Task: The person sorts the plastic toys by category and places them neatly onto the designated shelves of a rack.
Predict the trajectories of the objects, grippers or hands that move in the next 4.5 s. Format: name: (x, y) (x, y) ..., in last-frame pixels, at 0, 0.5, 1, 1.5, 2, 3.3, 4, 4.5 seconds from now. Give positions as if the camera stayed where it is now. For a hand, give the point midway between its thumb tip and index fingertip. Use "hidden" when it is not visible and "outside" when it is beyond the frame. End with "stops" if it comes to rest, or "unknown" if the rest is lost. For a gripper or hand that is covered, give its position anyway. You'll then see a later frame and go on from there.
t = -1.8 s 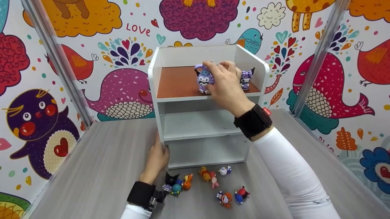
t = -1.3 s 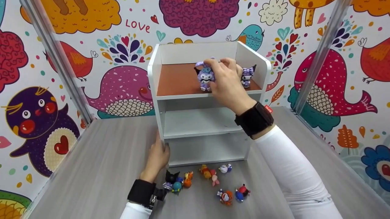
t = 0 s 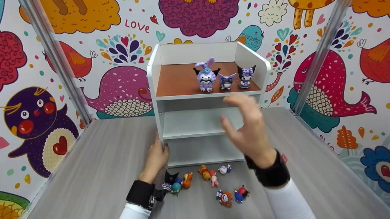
Kuromi figure with striped bow: (169, 181) (169, 181) (169, 181) (169, 181) (169, 183) (177, 192) (182, 196) (182, 180)
right hand: (222, 111) (193, 156) (180, 178) (172, 190) (173, 191) (179, 199) (183, 202) (180, 185)

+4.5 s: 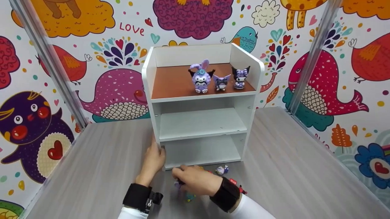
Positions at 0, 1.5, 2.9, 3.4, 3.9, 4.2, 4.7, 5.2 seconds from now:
Kuromi figure with striped bow: (179, 182) (189, 122) (177, 82) stops
right hand: (177, 187) (188, 124) (174, 78) (172, 78) (172, 78) (175, 81) (207, 117) (222, 154)

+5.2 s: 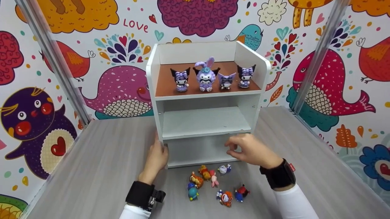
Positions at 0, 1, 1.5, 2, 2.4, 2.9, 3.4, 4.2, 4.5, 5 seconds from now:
white-hooded Doraemon figure: (224, 169) (223, 170) (222, 161) (228, 143) (233, 123) (234, 120) stops
right hand: (226, 154) (225, 174) (219, 167) (219, 145) (230, 124) (234, 120) (235, 121) stops

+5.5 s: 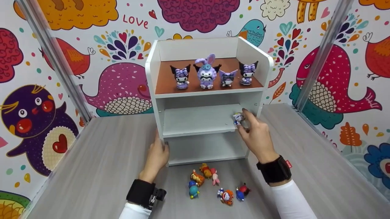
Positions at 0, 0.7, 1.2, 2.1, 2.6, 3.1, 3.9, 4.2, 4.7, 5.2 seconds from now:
orange lion-maned Doraemon figure: (226, 196) (226, 196) (226, 196) (218, 179) (222, 164) (223, 150) (223, 143) (224, 143) (224, 130) (221, 120)
right hand: (240, 121) (220, 176) (221, 198) (217, 188) (215, 171) (219, 154) (219, 143) (220, 146) (222, 131) (220, 120)

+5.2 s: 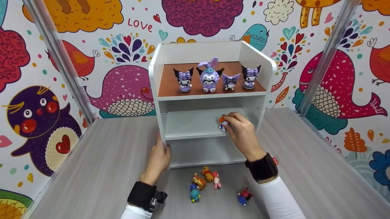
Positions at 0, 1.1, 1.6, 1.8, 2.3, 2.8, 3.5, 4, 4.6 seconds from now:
red-horned Doraemon figure: (244, 196) (244, 196) (244, 196) (244, 196) (244, 196) (244, 196) (240, 196) (232, 187) (226, 172)
right hand: (222, 123) (223, 123) (225, 123) (227, 123) (224, 147) (226, 180) (239, 199) (234, 193) (222, 178)

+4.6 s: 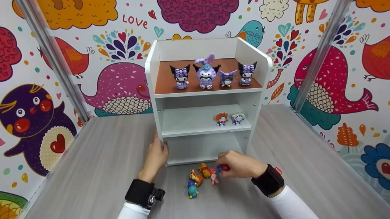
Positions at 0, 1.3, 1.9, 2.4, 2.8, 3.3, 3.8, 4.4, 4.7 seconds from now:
red-horned Doraemon figure: (223, 168) (221, 138) (216, 119) (206, 118) (205, 121) stops
right hand: (219, 174) (218, 145) (215, 121) (205, 118) (203, 121) (204, 123) (205, 123) (207, 160) (207, 170)

